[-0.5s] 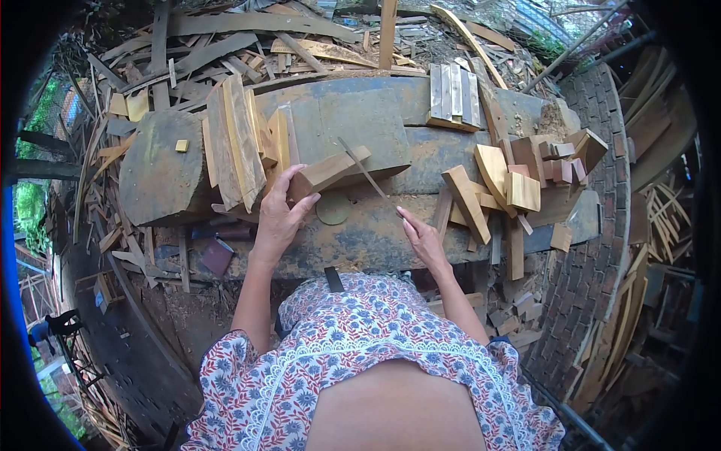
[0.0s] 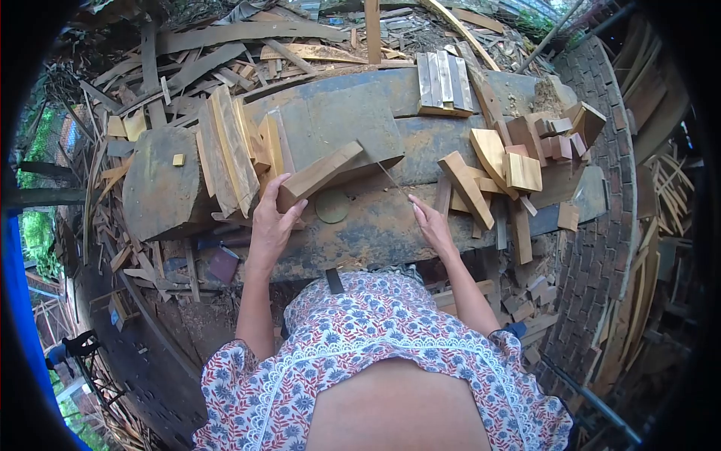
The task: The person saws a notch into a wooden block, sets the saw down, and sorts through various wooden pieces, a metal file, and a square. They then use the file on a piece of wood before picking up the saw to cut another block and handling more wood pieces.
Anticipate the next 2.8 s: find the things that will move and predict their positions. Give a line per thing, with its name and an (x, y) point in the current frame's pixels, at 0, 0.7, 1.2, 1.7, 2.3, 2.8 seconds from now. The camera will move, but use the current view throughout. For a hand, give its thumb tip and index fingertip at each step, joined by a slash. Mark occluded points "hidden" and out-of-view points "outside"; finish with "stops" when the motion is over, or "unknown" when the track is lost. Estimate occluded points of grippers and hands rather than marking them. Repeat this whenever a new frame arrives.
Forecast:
brown wooden block: (322, 173) (485, 190) (491, 186) stops
long metal file: (386, 173) (515, 149) (447, 153) (410, 185) (459, 178) (389, 161)
long yellowish wooden plank: (232, 147) (232, 147) (232, 147) (231, 147) (324, 141) (359, 161)
left hand: (302, 203)/(288, 176) (473, 163)/(463, 157) (246, 199)/(276, 194) (237, 197)/(252, 188) (296, 197)/(314, 191) (311, 200)/(325, 202)
right hand: (414, 209)/(410, 195) (506, 214)/(510, 199) (460, 212)/(461, 194) (425, 230)/(426, 209) (474, 198)/(468, 181) (444, 190)/(434, 174)

